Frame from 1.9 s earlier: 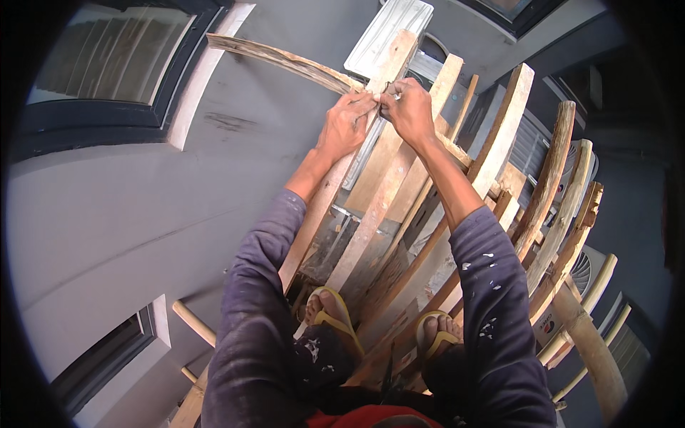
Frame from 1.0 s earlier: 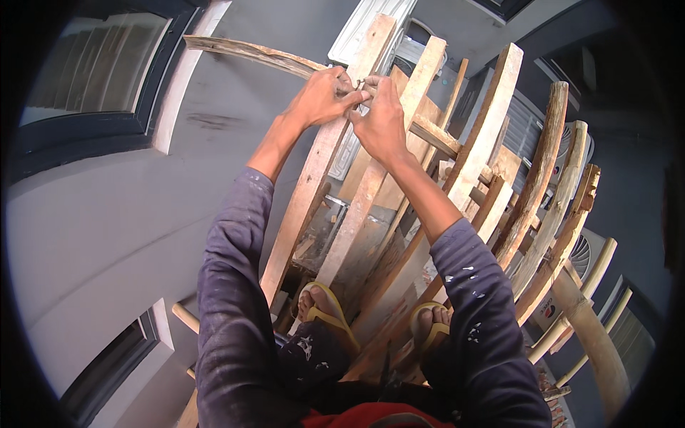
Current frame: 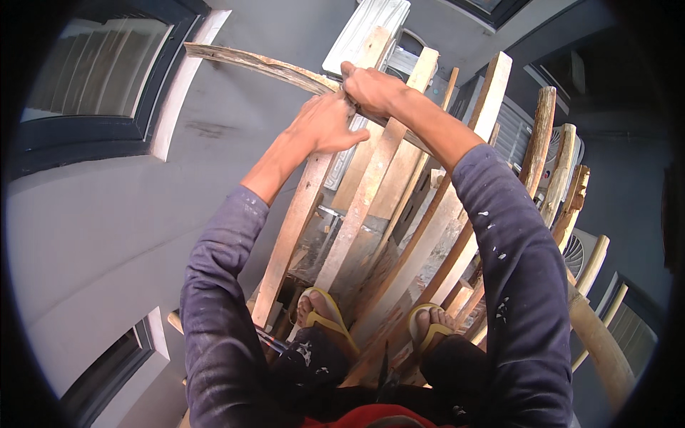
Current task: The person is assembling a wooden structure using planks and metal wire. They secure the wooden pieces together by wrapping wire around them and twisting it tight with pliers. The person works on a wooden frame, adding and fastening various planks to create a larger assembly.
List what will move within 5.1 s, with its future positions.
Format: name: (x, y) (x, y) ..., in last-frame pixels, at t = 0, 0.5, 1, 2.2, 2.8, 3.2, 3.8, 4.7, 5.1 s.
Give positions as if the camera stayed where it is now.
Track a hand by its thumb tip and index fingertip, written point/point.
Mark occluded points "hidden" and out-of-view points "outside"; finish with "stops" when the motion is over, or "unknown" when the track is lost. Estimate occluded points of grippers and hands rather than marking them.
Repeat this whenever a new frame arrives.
blue-handled pliers: (272, 341) (272, 341) (272, 341) (272, 341) (272, 341) (272, 341) (272, 341) (270, 334) (262, 324)
short piece of tie wire: (348, 95) (367, 86) hidden hidden (357, 104) (345, 100) stops
left hand: (359, 127)/(349, 113) (349, 94)/(345, 96) (353, 97)/(343, 102) (322, 99)/(337, 91) (346, 98)/(328, 94) (332, 95)/(311, 98) (249, 256)/(243, 224) (281, 330)/(266, 337) (261, 314)/(248, 307)
right hand: (358, 95)/(353, 84) (369, 80)/(372, 55) (505, 254)/(509, 215) (487, 331)/(491, 312) (486, 327)/(490, 308) (485, 326)/(489, 307) (490, 316)/(491, 298) (481, 293)/(477, 277) (432, 334)/(425, 302)

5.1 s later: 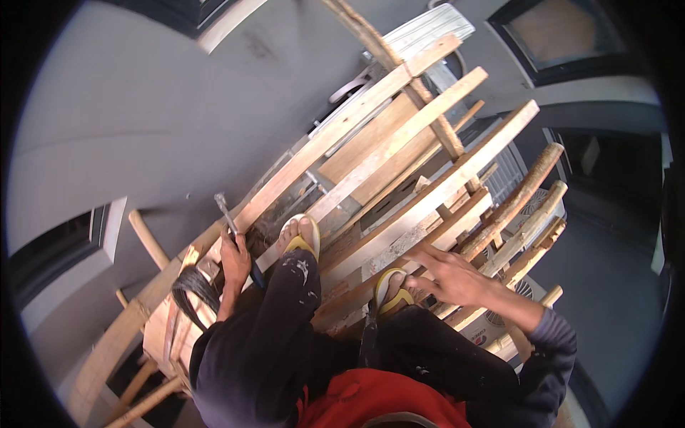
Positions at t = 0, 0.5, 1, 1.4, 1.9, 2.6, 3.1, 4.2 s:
blue-handled pliers: (239, 240) (417, 155) (450, 120) (449, 114) (455, 108) (453, 99) (453, 104) (406, 160)
left hand: (239, 231)/(227, 222) (407, 166)/(398, 138) (399, 88)/(396, 79) (406, 99)/(413, 89) (405, 100)/(419, 96) (400, 107)/(423, 101) (406, 104)/(419, 96) (403, 152)/(403, 153)
right hand: (413, 283)/(411, 255) (401, 212)/(404, 183) (472, 154)/(462, 120) (476, 147)/(453, 113) (483, 129)/(457, 102) (479, 114)/(458, 93) (475, 126)/(458, 105) (387, 186)/(399, 167)

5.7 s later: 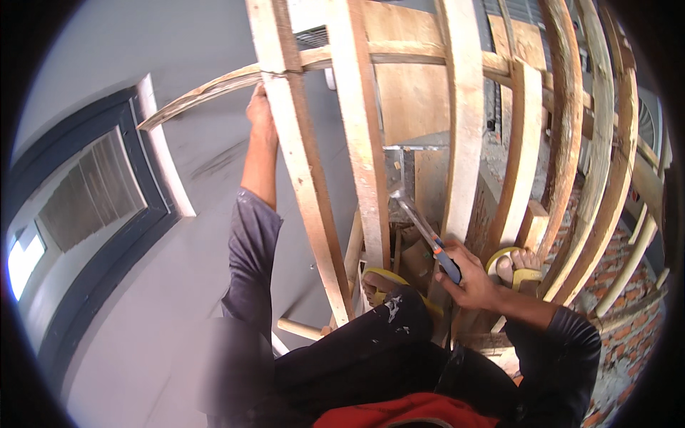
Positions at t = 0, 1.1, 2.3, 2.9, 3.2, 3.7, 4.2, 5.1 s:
blue-handled pliers: (430, 239) (445, 212) (430, 225) (424, 231) (425, 232) (428, 227) (433, 220) (363, 85)
short piece of tie wire: (280, 73) (326, 49) (312, 63) (302, 76) (296, 80) (293, 76) (292, 73) (295, 66)
left hand: (268, 87)/(276, 80) (257, 84)/(277, 73) (254, 62)/(252, 63) (275, 54)/(270, 56) (286, 54)/(279, 50) (264, 53)/(265, 52) (258, 59)/(264, 47) (260, 76)/(264, 68)
right hand: (441, 275)/(437, 254) (448, 260)/(448, 243) (439, 266)/(436, 247) (433, 268)/(430, 250) (435, 268)/(430, 249) (438, 265)/(432, 248) (442, 261)/(437, 246) (414, 102)/(375, 64)

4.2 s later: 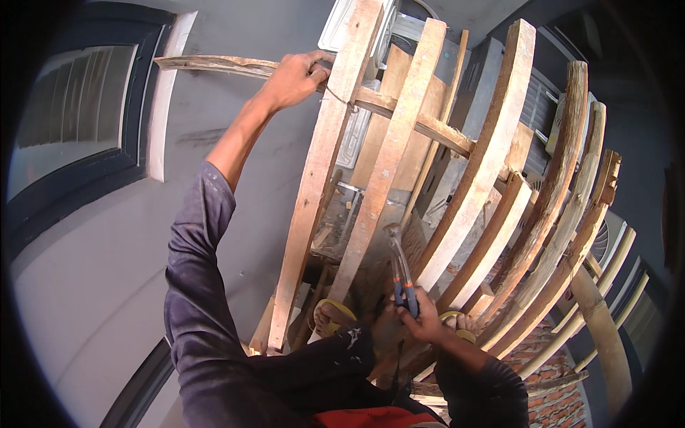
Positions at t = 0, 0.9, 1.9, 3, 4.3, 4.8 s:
blue-handled pliers: (402, 274) (418, 155) (415, 127) (409, 132) (404, 157) (415, 108)
short piece of tie wire: (338, 97) (343, 96) (355, 91) (345, 90) (338, 96) (340, 94)
left hand: (325, 70)/(331, 60) (319, 86)/(321, 79) (369, 121)/(371, 109) (410, 88)/(425, 104) (399, 115)/(403, 135) (394, 73)/(410, 94)
right hand: (400, 309)/(400, 296) (458, 193)/(432, 141) (478, 153)/(437, 114) (442, 171)/(450, 139) (411, 203)/(419, 199) (462, 143)/(460, 103)

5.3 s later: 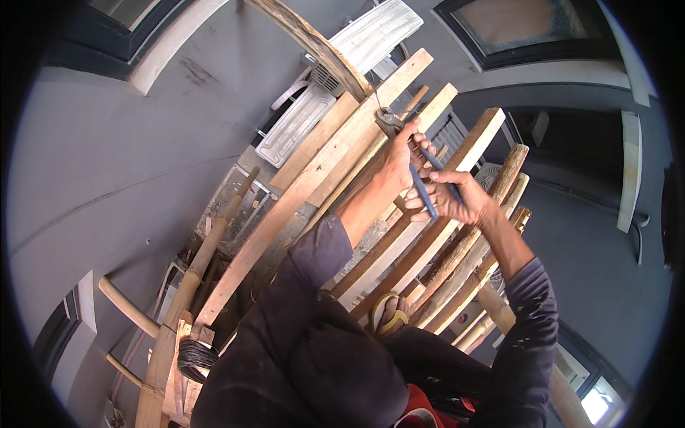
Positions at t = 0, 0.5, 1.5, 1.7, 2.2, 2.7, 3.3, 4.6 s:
blue-handled pliers: (417, 158) (399, 160) (409, 157) (402, 160) (399, 159) (396, 163) (409, 152) (396, 169)
left hand: (417, 119)/(413, 133) (408, 130)/(403, 141) (421, 133)/(412, 138) (420, 144)/(413, 145) (415, 148)/(409, 147) (413, 154)/(403, 151) (413, 122)/(410, 135) (399, 134)/(397, 154)
right hand: (429, 176)/(414, 184) (401, 186)/(399, 189) (422, 189)/(431, 179) (418, 193)/(426, 182) (406, 195)/(416, 185) (403, 197)/(412, 188) (422, 185)/(429, 177) (403, 195)/(399, 188)

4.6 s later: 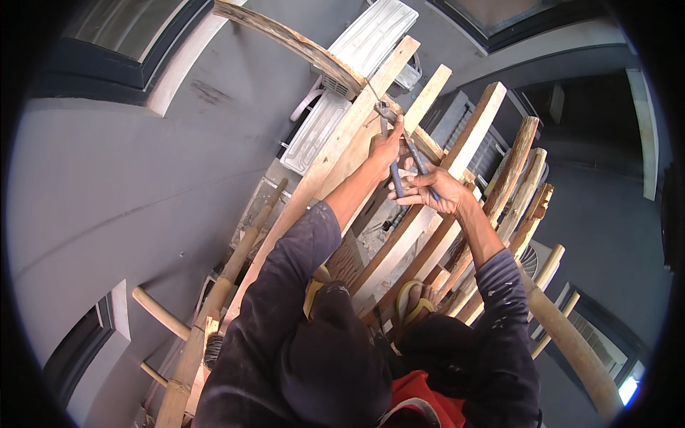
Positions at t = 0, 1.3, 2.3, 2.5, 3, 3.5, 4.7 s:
blue-handled pliers: (402, 153) (413, 141) (419, 136) (419, 134) (419, 135) (420, 133) (251, 262)
short piece of tie wire: (374, 92) (372, 90) (373, 90) (374, 90) (373, 91) (374, 91) (356, 118)
left hand: (401, 119)/(405, 140) (413, 107)/(412, 126) (407, 102)/(419, 116) (410, 97)/(418, 114) (410, 105)/(420, 116) (414, 110)/(428, 124) (272, 273)/(242, 261)
right hand: (410, 176)/(406, 170) (417, 180)/(435, 159) (439, 167)/(444, 136) (428, 168)/(450, 124) (429, 167)/(443, 128) (453, 163)/(448, 130) (401, 265)/(393, 255)

